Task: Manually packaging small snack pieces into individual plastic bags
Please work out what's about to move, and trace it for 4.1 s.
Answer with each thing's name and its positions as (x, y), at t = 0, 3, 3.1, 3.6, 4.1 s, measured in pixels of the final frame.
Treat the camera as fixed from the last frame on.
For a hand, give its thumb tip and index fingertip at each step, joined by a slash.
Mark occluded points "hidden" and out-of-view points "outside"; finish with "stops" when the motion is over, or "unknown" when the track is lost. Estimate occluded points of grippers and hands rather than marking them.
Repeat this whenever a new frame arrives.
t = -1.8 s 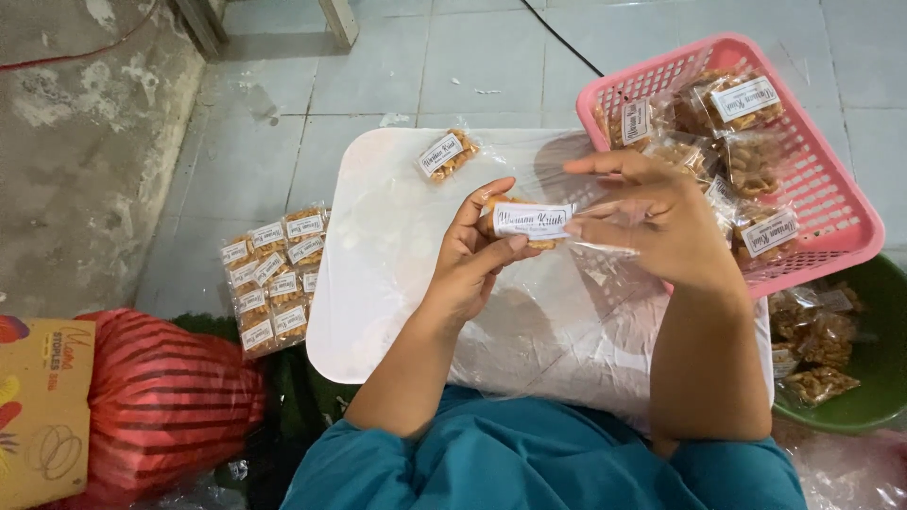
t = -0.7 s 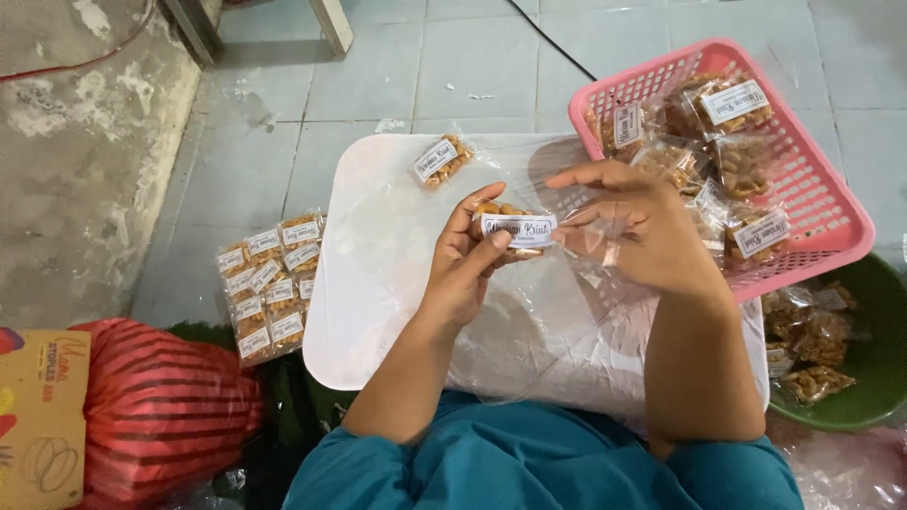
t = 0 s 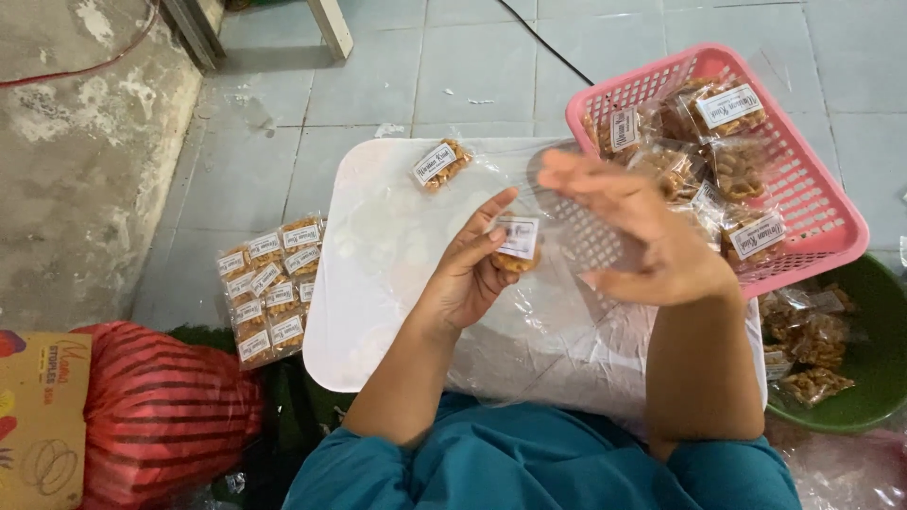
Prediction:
labeled snack packet: (514, 242) (547, 254) (540, 263) (542, 258) (556, 254)
left hand: (500, 229)/(511, 194) (715, 375)/(706, 274) (651, 409)/(695, 349) unknown
right hand: (580, 275)/(565, 186) (543, 230)/(557, 226) (538, 235)/(551, 235) (530, 247)/(541, 234) (556, 227)/(569, 216)

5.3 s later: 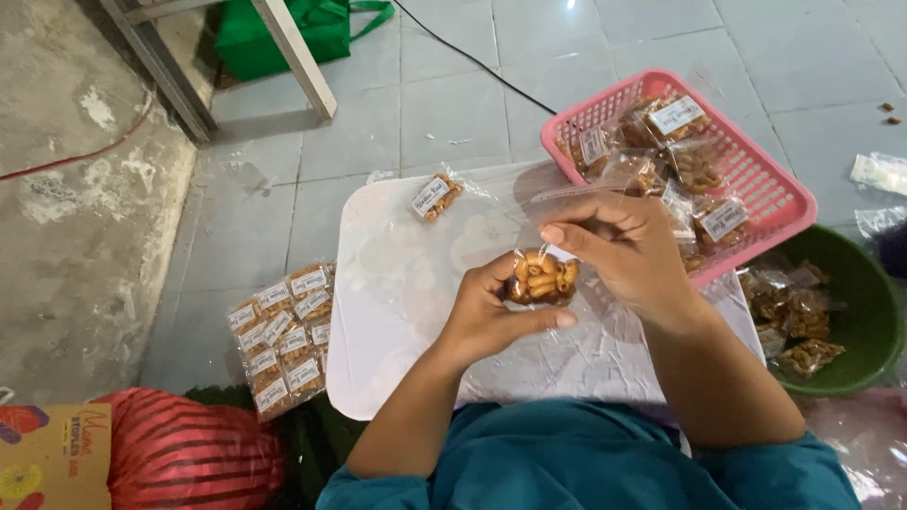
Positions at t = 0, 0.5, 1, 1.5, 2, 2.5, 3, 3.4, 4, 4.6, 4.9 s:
labeled snack packet: (541, 275) (512, 249) (541, 244) (541, 252) (536, 260) (540, 252) (532, 258) (546, 284) (547, 294) (549, 301) (553, 287)
left hand: (575, 325)/(562, 274) (543, 269)/(526, 245) (545, 239)/(531, 221) (541, 239)/(532, 230) (518, 230)/(524, 231) (554, 281)/(531, 243) (536, 261)/(521, 253) (552, 272)/(538, 260) (528, 254)/(529, 250) (519, 256)/(525, 237) (531, 272)/(534, 247)
right hand: (551, 232)/(548, 222) (540, 285)/(546, 218) (540, 284)/(548, 223) (536, 280)/(547, 226) (550, 264)/(553, 239) (553, 265)/(562, 239) (548, 278)/(549, 235) (558, 254)/(555, 234) (562, 250)/(558, 232) (565, 262)/(556, 252) (565, 254)/(557, 247)

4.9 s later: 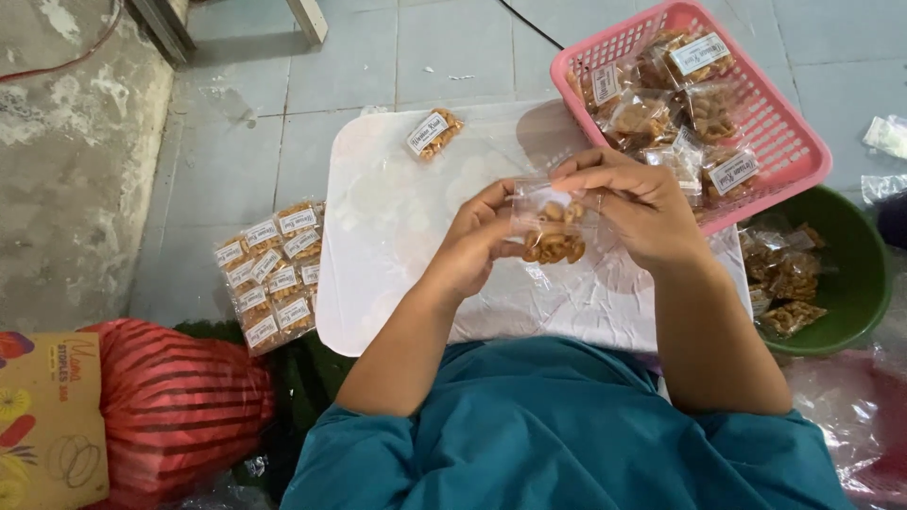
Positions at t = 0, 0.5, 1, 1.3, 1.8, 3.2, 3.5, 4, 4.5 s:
labeled snack packet: (553, 229) (530, 227) (535, 205) (536, 207) (538, 218) (549, 191) (625, 184) (633, 259) (575, 255)
left hand: (530, 212)/(536, 187) (510, 209)/(517, 172) (492, 190)/(511, 204) (526, 201)/(522, 188) (527, 210)/(519, 191) (539, 208)/(524, 189) (553, 288)/(544, 242) (538, 278)/(544, 243) (525, 245)/(533, 214)
right hand: (569, 194)/(560, 185) (570, 211)/(536, 203) (557, 200)/(564, 221) (553, 203)/(554, 200) (550, 224)/(556, 170) (553, 202)/(560, 180) (624, 196)/(631, 191) (648, 272)/(666, 236) (583, 258)/(598, 249)

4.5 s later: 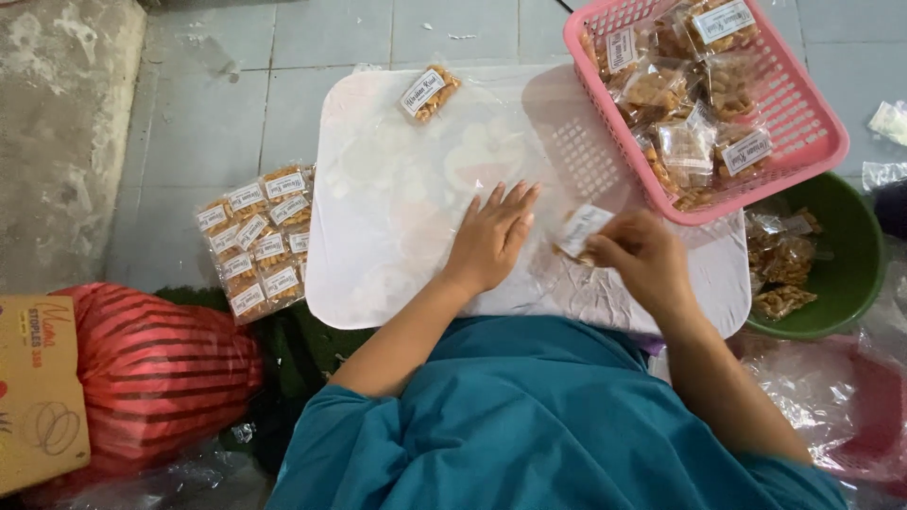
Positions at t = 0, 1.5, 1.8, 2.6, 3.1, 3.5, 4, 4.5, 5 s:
labeled snack packet: (582, 234) (410, 163) (401, 143) (406, 129) stops
labeled snack packet: (619, 51) (619, 51) (619, 51) (619, 51) (619, 51) (619, 51) (629, 57) (651, 60) (563, 187)
left hand: (530, 221)/(540, 188) (565, 228)/(572, 182) (471, 175)/(453, 137) (428, 183)/(401, 144) (431, 186)/(402, 147) (432, 185)/(400, 143) (439, 179)/(407, 140) (544, 198)/(540, 148) (544, 192)/(572, 150)
right hand: (590, 236)/(606, 228) (437, 226)/(418, 186) (421, 206)/(414, 166) (424, 189)/(414, 154) (584, 270)/(570, 241) (710, 100)/(716, 119) (651, 54)/(640, 55) (708, 75)/(676, 67) (588, 207)/(607, 167)

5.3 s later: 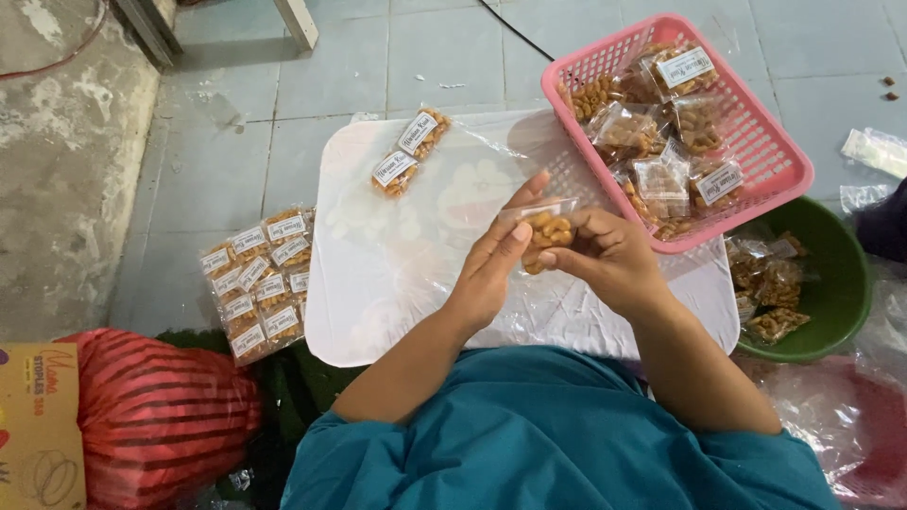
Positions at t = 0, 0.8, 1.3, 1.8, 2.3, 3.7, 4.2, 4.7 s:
labeled snack packet: (546, 238) (546, 249) (544, 252) (527, 266) (553, 256) (559, 270) (532, 234) (534, 238)
left hand: (528, 229)/(555, 204) (541, 238)/(531, 227) (536, 235)/(526, 232) (526, 231)/(514, 245) (566, 285)/(554, 236) (563, 306)/(547, 264) (546, 265)/(523, 237) (548, 272)/(522, 239)
right hand: (526, 263)/(536, 232) (526, 274)/(541, 246) (521, 277)/(534, 250) (530, 306)/(550, 200) (567, 237)/(578, 227) (591, 211)/(602, 212) (555, 268)/(558, 216) (552, 257)/(553, 222)

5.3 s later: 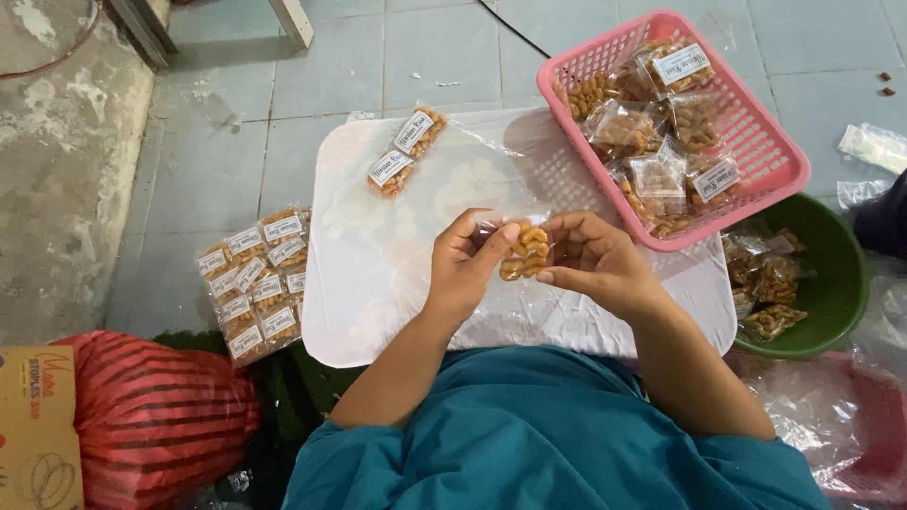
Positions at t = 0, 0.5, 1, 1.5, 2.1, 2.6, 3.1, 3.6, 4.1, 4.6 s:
labeled snack packet: (523, 249) (526, 249) (524, 249) (523, 253) (523, 266) (523, 268) (523, 266) (521, 241) (523, 240) (538, 236)
left hand: (517, 228)/(512, 225) (517, 228)/(510, 229) (515, 226)/(509, 232) (505, 217)/(512, 222) (520, 227)/(521, 240) (515, 225)/(518, 231) (515, 222)/(516, 228) (506, 196)/(509, 206) (502, 194)/(508, 200) (558, 269)/(535, 225)
right hand: (537, 279)/(543, 226) (535, 273)/(540, 234) (540, 275)/(542, 232) (536, 274)/(539, 235) (531, 279)/(528, 236) (529, 280)/(530, 234) (530, 274)/(527, 227) (528, 269)/(536, 227) (533, 264)/(539, 222) (551, 233)/(558, 211)

